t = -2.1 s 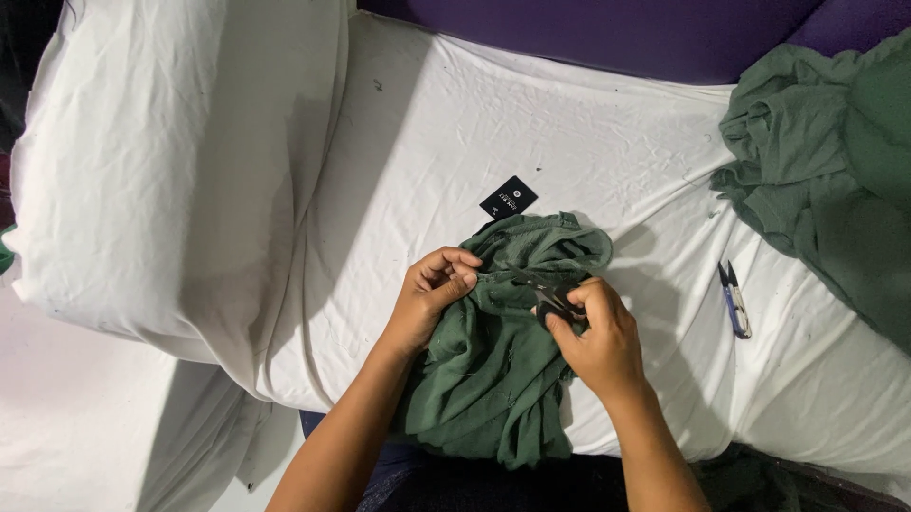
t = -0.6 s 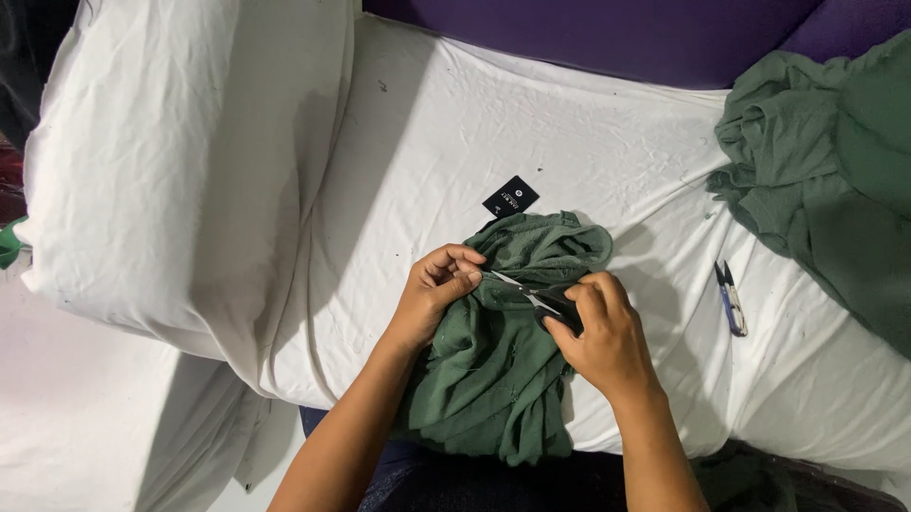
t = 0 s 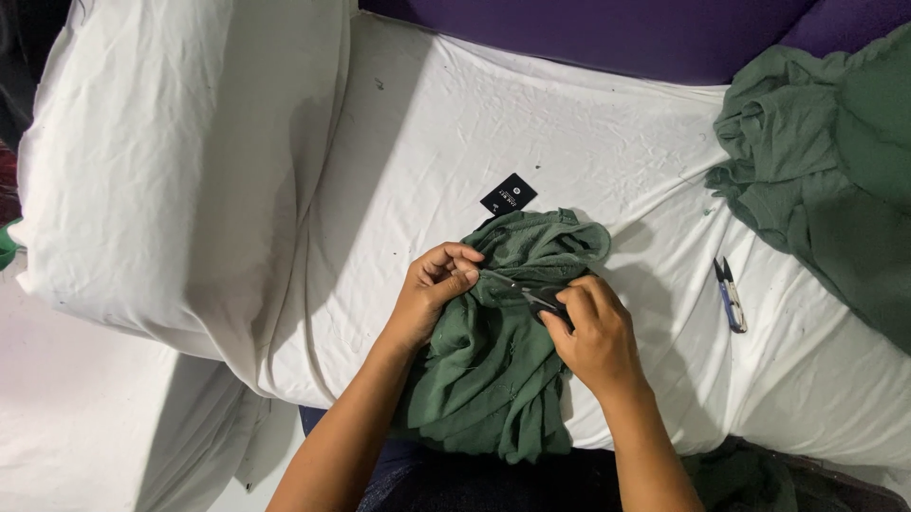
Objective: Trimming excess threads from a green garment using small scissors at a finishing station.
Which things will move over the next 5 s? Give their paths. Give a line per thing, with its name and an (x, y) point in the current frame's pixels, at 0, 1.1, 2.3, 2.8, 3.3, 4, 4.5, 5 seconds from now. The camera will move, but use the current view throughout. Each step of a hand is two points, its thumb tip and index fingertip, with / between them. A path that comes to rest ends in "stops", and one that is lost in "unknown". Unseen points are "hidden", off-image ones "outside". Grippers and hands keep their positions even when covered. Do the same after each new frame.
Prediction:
black-handled scissors: (537, 297) (520, 269) (535, 259) (557, 265) (521, 281) (564, 261) (522, 263) (535, 289)
left hand: (477, 273)/(478, 255) (480, 274)/(481, 256) (494, 270)/(500, 262) (515, 279)/(511, 263) (482, 267)/(489, 257) (494, 274)/(496, 261) (507, 281)/(511, 270) (495, 270)/(496, 268)
right hand: (544, 309)/(560, 301) (509, 285)/(534, 287) (519, 275)/(546, 280) (536, 274)/(557, 283) (500, 284)/(532, 285) (543, 272)/(567, 281) (519, 283)/(540, 278) (520, 307)/(549, 307)

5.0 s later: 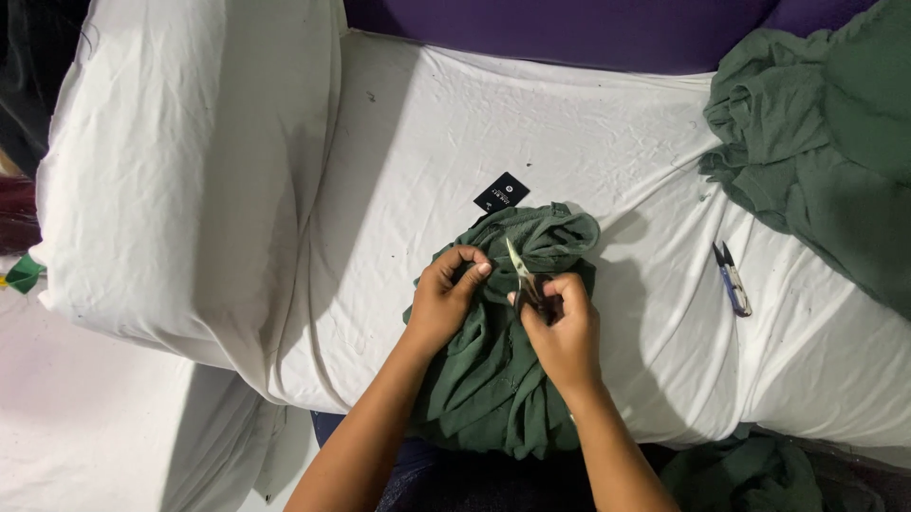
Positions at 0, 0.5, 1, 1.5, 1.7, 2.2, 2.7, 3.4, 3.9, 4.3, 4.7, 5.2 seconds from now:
black-handled scissors: (528, 282) (527, 298) (524, 293) (522, 293) (528, 284) (511, 250) (518, 246) (462, 245) (479, 267) (498, 250) (520, 255) (514, 263)
green garment with black tag: (497, 334) (500, 335) (500, 335) (500, 336) (502, 336) (496, 336) (493, 333) (477, 325) (482, 327) stops
left hand: (487, 264)/(489, 263) (485, 259)/(486, 264) (488, 266)/(487, 269) (485, 265)/(485, 268) (484, 265)/(485, 268) (479, 285)/(470, 270) (471, 269)/(458, 242) (436, 255)/(444, 244) (459, 265)/(458, 263) (453, 262)/(460, 264) (451, 264)/(457, 271) (453, 269)/(457, 270)
right hand: (515, 300)/(544, 298) (535, 322)/(560, 310) (531, 314)/(553, 306) (528, 311)/(550, 307) (534, 301)/(556, 300) (495, 260)/(519, 264) (501, 260)/(526, 265) (459, 265)/(484, 255) (465, 274)/(498, 272) (481, 264)/(509, 264) (496, 260)/(524, 265) (495, 264)/(524, 270)

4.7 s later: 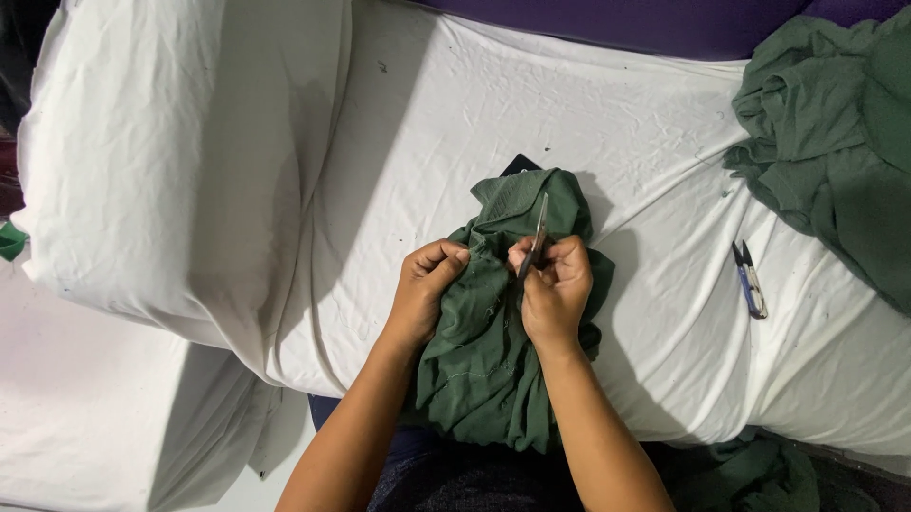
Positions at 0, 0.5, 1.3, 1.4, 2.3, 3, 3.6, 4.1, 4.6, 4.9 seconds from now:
black-handled scissors: (537, 247) (530, 256) (555, 249) (525, 258) (520, 250) (501, 278) (507, 277) (507, 280) (511, 279) (514, 277)
right hand: (511, 251)/(540, 258) (510, 255)/(540, 263) (526, 258)/(554, 267) (496, 264)/(531, 263) (500, 260)/(528, 266) (512, 305)/(535, 280) (518, 305)/(540, 281) (522, 310)/(543, 286) (533, 305)/(548, 286) (536, 302)/(548, 283)

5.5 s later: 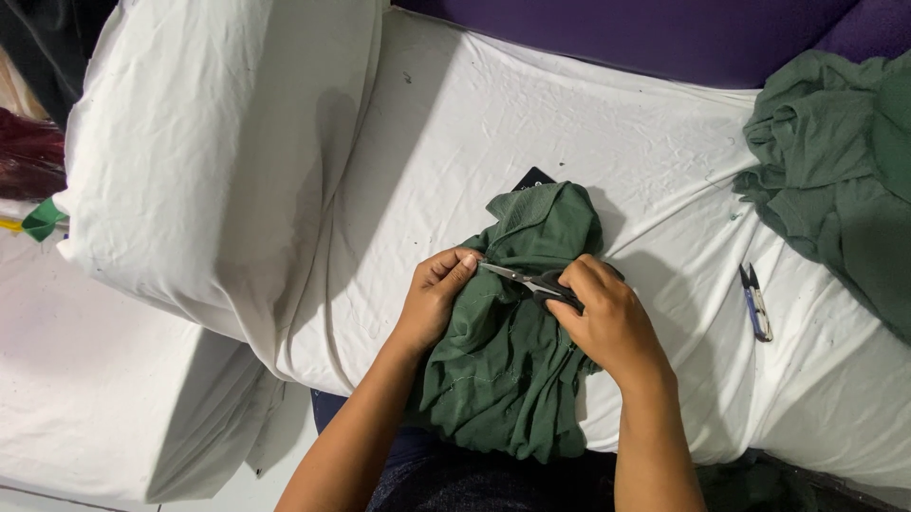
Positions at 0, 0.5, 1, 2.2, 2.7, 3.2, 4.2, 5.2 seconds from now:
black-handled scissors: (534, 283) (521, 272) (516, 255) (522, 266) (534, 270) (531, 261) (533, 261) (527, 265)
left hand: (474, 255)/(486, 265) (486, 271)/(489, 264) (485, 271)/(488, 273) (488, 241)/(504, 241) (509, 279)/(500, 252) (501, 277)/(495, 253) (497, 278)/(505, 279) (481, 262)/(487, 265)
right hand: (555, 299)/(566, 292) (511, 287)/(536, 281) (498, 267)/(523, 272) (508, 283)/(526, 291) (519, 282)/(544, 283) (511, 278)/(540, 280) stops

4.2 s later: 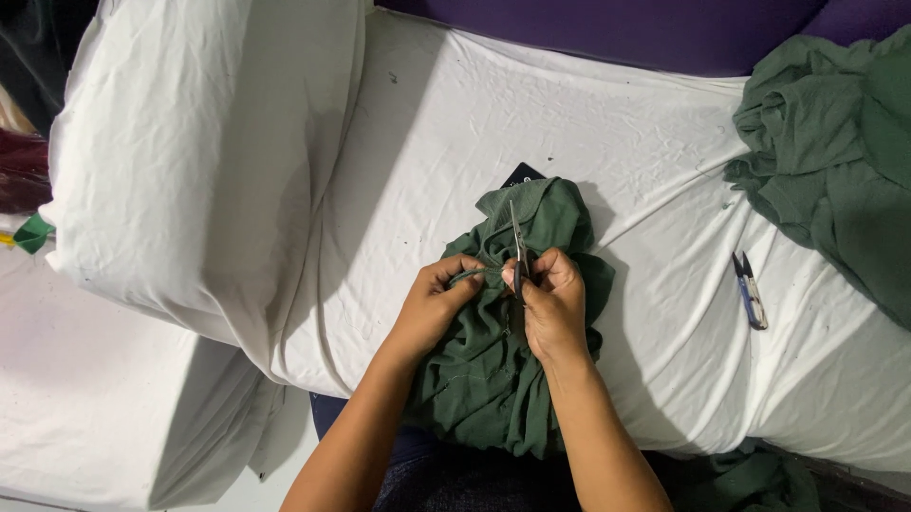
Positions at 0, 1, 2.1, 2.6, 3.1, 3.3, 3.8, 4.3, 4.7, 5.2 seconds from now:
black-handled scissors: (520, 256) (514, 260) (507, 269) (509, 276) (515, 268) (523, 274) (529, 300) (525, 301) (534, 291) (525, 299)
left hand: (482, 274)/(491, 275) (467, 258)/(473, 262) (456, 252)/(462, 256) (484, 267)/(482, 266) (489, 285)/(485, 277) (481, 281)/(475, 274) (482, 284)/(481, 275) (483, 286)/(483, 276) (483, 286)/(483, 279) (487, 295)/(488, 286)
right hand: (499, 272)/(527, 274) (496, 275)/(524, 276) (494, 284)/(528, 283) (493, 288)/(527, 288) (499, 285)/(530, 280) (509, 293)/(533, 282) (552, 328)/(560, 306) (538, 328)/(551, 307) (543, 315)/(555, 302) (543, 327)/(555, 305)

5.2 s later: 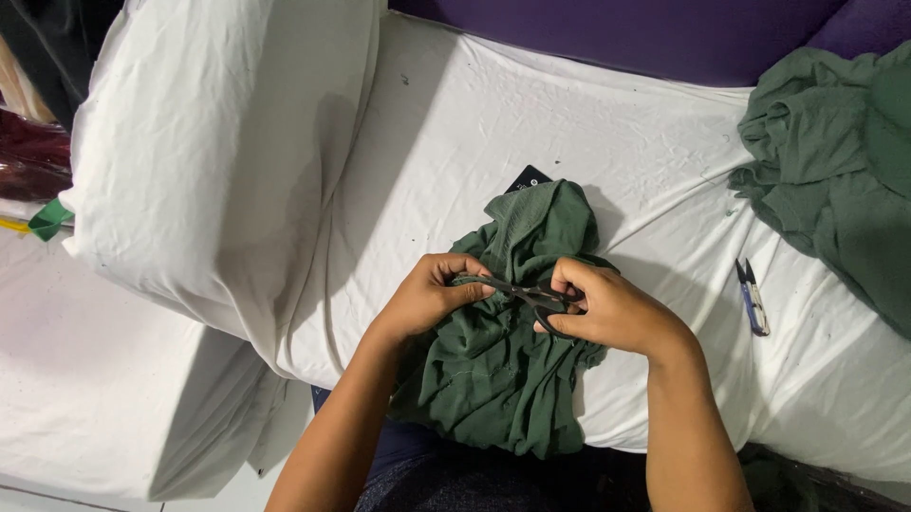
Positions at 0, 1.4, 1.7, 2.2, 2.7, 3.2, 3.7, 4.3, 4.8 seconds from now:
black-handled scissors: (532, 297) (512, 265) (511, 267) (527, 268) (526, 255) (523, 258) (519, 265) (551, 260) (577, 253)
left hand: (495, 291)/(496, 283) (478, 272)/(479, 264) (462, 261)/(473, 262) (471, 262)/(476, 263) (468, 264)/(473, 266) (464, 269)/(468, 270) (464, 271)/(468, 271) (462, 269)/(466, 269) (478, 311)/(484, 285)
right hand: (550, 325)/(562, 304) (502, 289)/(529, 285) (491, 283)/(518, 286) (505, 278)/(536, 284) (506, 266)/(534, 275) (503, 263)/(529, 269) (501, 265)/(528, 275) (528, 264)/(550, 278) (551, 256)/(576, 274)

